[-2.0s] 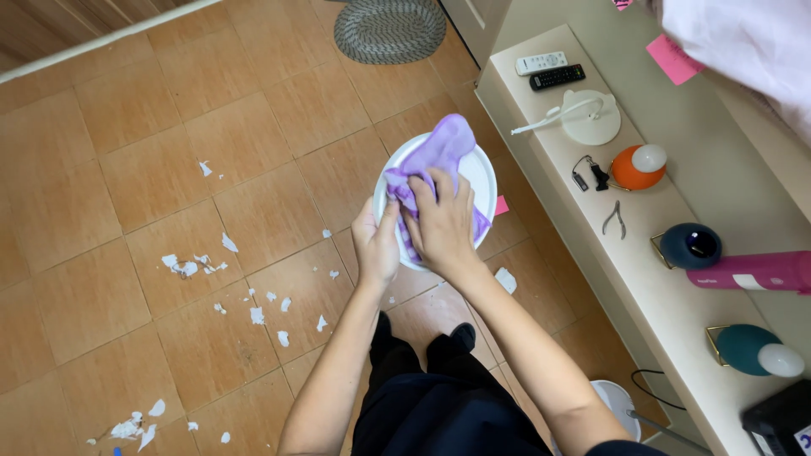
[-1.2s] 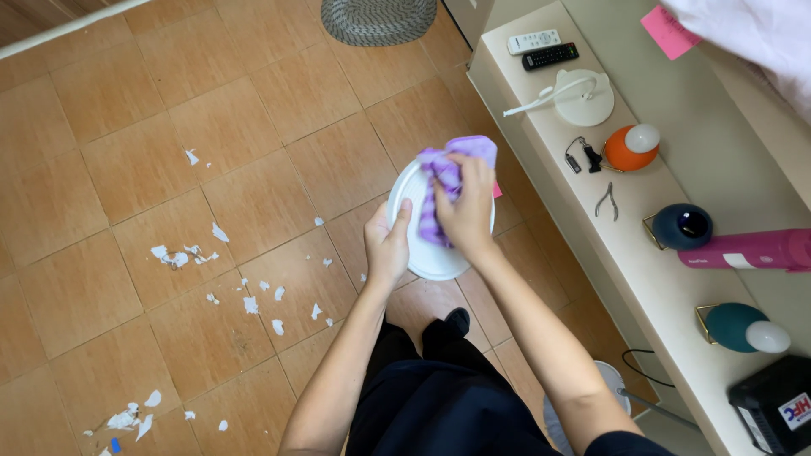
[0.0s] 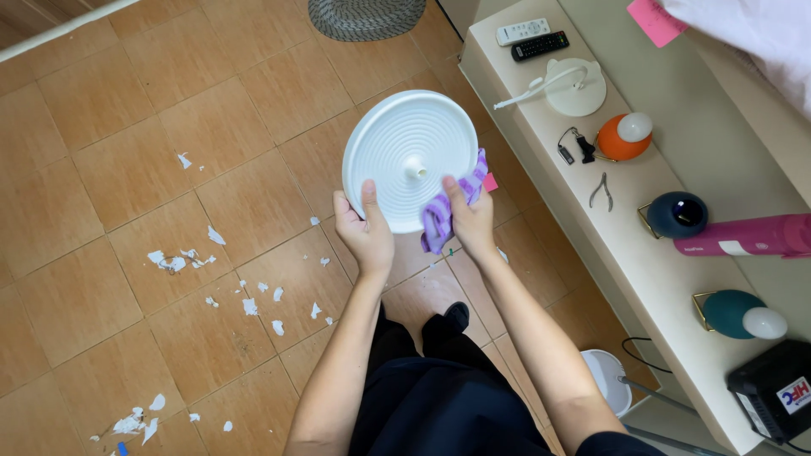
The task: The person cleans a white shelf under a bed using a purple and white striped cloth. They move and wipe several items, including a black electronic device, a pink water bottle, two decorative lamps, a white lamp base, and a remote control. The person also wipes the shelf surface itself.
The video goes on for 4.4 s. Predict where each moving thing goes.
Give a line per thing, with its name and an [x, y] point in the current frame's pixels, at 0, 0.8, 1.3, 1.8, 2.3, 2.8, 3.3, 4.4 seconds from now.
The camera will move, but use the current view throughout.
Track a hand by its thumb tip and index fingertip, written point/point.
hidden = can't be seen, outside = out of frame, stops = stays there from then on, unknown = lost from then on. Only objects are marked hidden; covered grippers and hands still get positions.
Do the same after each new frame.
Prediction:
purple and white striped cloth: [451, 205] [441, 192] [439, 187] [445, 189] [447, 194] [478, 177] [431, 211] [545, 203]
round white lamp base: [411, 162] [390, 169] [386, 162] [390, 170] [397, 168] [401, 188] [402, 203] [508, 191]
left hand: [366, 185]/[368, 199] [356, 195]/[360, 208] [357, 187]/[360, 200] [344, 193]/[348, 189] [380, 177]/[365, 163] [363, 191]/[363, 172] [360, 207]/[372, 195] [461, 184]/[469, 191]
right hand: [450, 180]/[448, 185] [434, 191]/[449, 159] [438, 182]/[445, 167] [443, 183]/[436, 189] [440, 213]/[443, 201] [462, 203]/[458, 186] [402, 234]/[429, 188] [537, 198]/[523, 205]

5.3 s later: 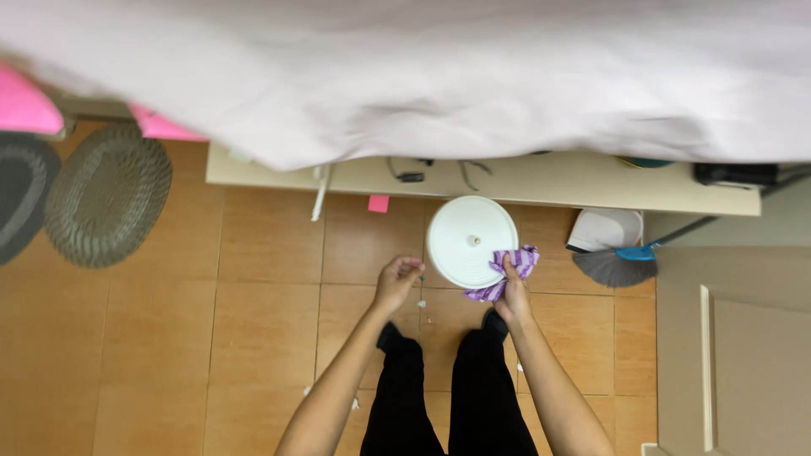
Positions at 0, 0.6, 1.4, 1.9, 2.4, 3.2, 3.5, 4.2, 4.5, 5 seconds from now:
purple and white striped cloth: [507, 270] [549, 203] [469, 255] [421, 302] [413, 261] [397, 248] [364, 271] [326, 370] [347, 413] [351, 437]
round white lamp base: [473, 242] [559, 168] [562, 175] stops
white lamp head with ears and curved neck: [322, 187] [322, 187] [322, 187] [292, 174] [232, 169] outside outside outside outside outside
left hand: [423, 265]/[420, 261] [491, 253]/[495, 253] [419, 248]/[417, 244] [339, 192]/[314, 179] [309, 190]/[315, 196] [450, 380]/[435, 317] [405, 335]/[402, 319] [289, 448]/[280, 408] outside/[279, 408] outside/[325, 405]
right hand: [508, 255]/[498, 250] [561, 192]/[546, 185] [469, 241]/[461, 242] [420, 278]/[416, 282] [406, 269]/[406, 268] [379, 255]/[393, 240] [392, 318]/[369, 297] [327, 419]/[307, 377] outside/[313, 421] outside/[355, 447]

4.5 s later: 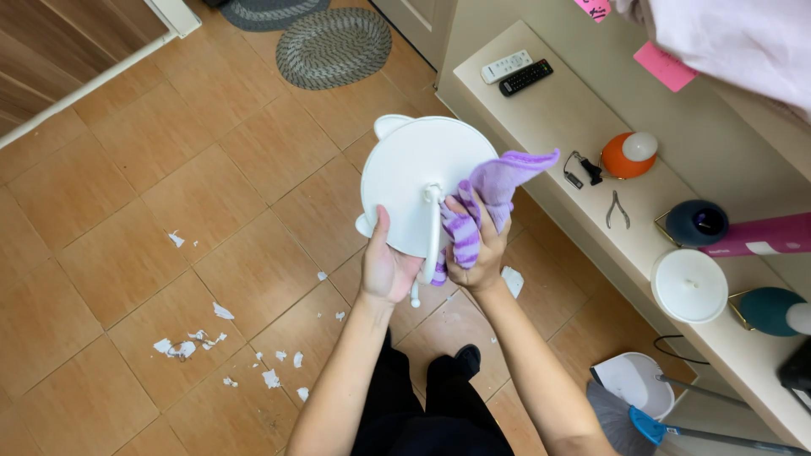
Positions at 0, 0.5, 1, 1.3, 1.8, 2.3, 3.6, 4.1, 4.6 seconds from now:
purple and white striped cloth: [484, 203] [467, 221] [421, 219] [456, 223] [509, 217] [457, 233] [473, 238] [489, 237] [516, 269]
white lamp head with ears and curved neck: [426, 185] [465, 216] [481, 214] [470, 280] [484, 189] [443, 184] [478, 156] [518, 165] [554, 182]
left hand: [378, 205]/[405, 189] [419, 222]/[444, 208] [449, 269]/[448, 243] [456, 277]/[462, 267] [433, 216]/[447, 191] [438, 204]/[439, 198] [424, 183]/[416, 164] [417, 187]/[413, 168] [418, 185]/[425, 169]
right hand: [444, 238]/[451, 192] [448, 244]/[448, 241] [402, 255]/[403, 241] [444, 187]/[450, 192] [481, 206]/[501, 180] [459, 211]/[452, 208] [468, 229]/[480, 221] [499, 226]/[497, 216] [503, 243]/[487, 235]

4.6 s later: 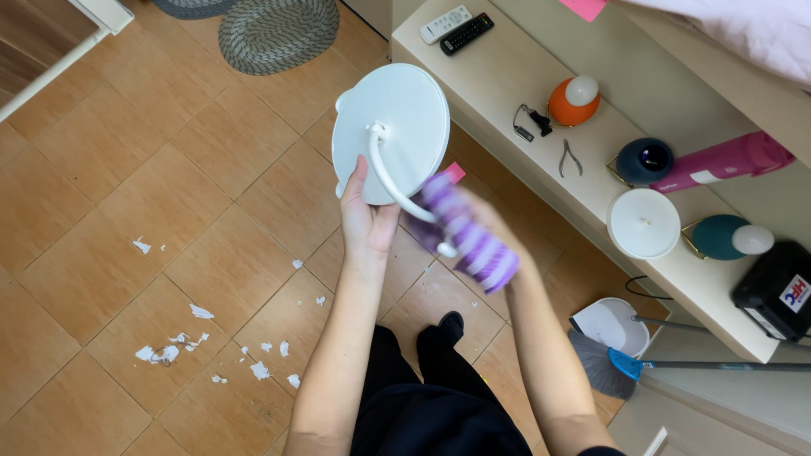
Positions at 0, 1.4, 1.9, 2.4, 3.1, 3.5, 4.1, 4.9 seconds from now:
purple and white striped cloth: [468, 234] [556, 268] [568, 261] [500, 263] [497, 274] [603, 321] [691, 342] [485, 211]
white lamp head with ears and curved neck: [390, 133] [462, 180] [454, 186] [422, 191] [474, 203] [561, 259] [626, 288] [440, 185]
left hand: [358, 163]/[366, 146] [453, 202]/[443, 187] [445, 209]/[437, 187] [414, 211]/[399, 189] [459, 209]/[451, 182] [545, 257]/[544, 247] [607, 300]/[598, 291] [420, 199]/[417, 197]
right hand: [450, 210]/[436, 204] [485, 264]/[506, 228] [504, 267]/[507, 232] [460, 275]/[463, 241] [455, 278]/[464, 258] [547, 306]/[536, 286] [632, 321]/[623, 321] [464, 229]/[462, 215]

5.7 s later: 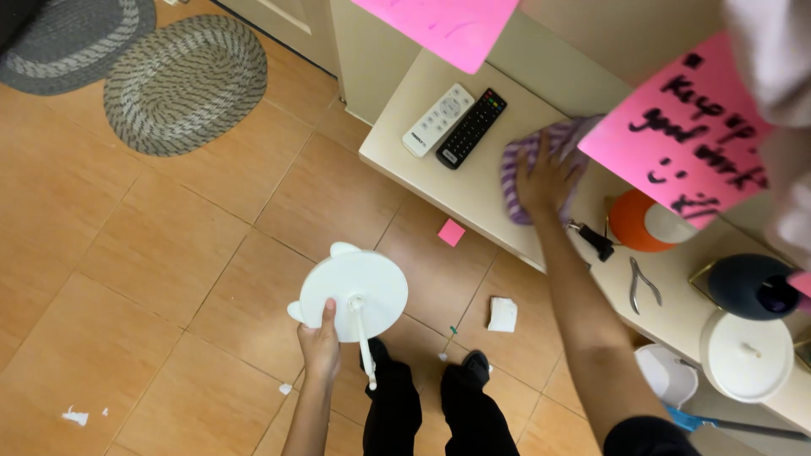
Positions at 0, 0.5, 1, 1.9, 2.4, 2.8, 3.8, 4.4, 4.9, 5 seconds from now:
purple and white striped cloth: [542, 171] [512, 200] [436, 178] stops
white lamp head with ears and curved neck: [354, 295] [368, 293] [360, 306] [465, 324] [621, 346] [655, 357] outside hidden hidden hidden
black remote control: [471, 128] [471, 128] [490, 138] [602, 355] hidden hidden hidden hidden hidden hidden
left hand: [330, 300]/[330, 292] [345, 301]/[348, 293] [336, 310]/[340, 302] [451, 322]/[443, 312] [608, 364]/[591, 347] [660, 348]/[652, 327] [796, 388]/[779, 367] [671, 351]/[668, 340] [661, 362]/[653, 343] [656, 362]/[647, 342]
right hand: [519, 153]/[544, 132] [486, 192]/[507, 166] [466, 144]/[524, 118] [559, 351]/[584, 345] [674, 330]/[708, 329] [714, 359]/[708, 351] outside outside outside/[807, 404] outside/[809, 414]

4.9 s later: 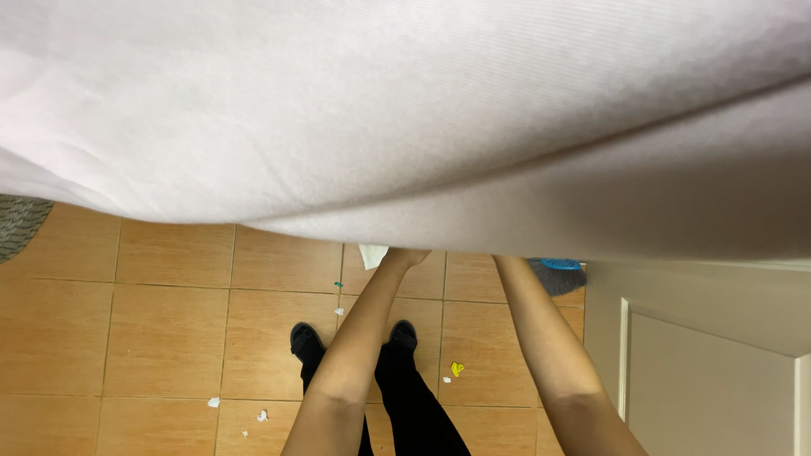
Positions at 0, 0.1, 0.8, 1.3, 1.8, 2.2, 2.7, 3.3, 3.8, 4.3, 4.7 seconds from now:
white lamp head with ears and curved neck: hidden hidden hidden hidden [478, 188] [472, 178] [499, 153] [480, 146] [473, 143] [501, 147] [533, 157]
left hand: [434, 231]/[429, 217] [435, 233]/[429, 219] [432, 232]/[432, 216] [431, 232]/[433, 214] [424, 239]/[435, 207] [416, 237]/[434, 207] stops
right hand: [534, 197]/[530, 204] [542, 205]/[540, 212] [476, 189]/[482, 182] [458, 200]/[468, 188] [463, 190]/[467, 185] [454, 185]/[453, 175] [450, 181]/[452, 173] [464, 192]/[460, 174] [473, 182]/[465, 173] [458, 179]/[461, 168] [456, 175]/[463, 165]

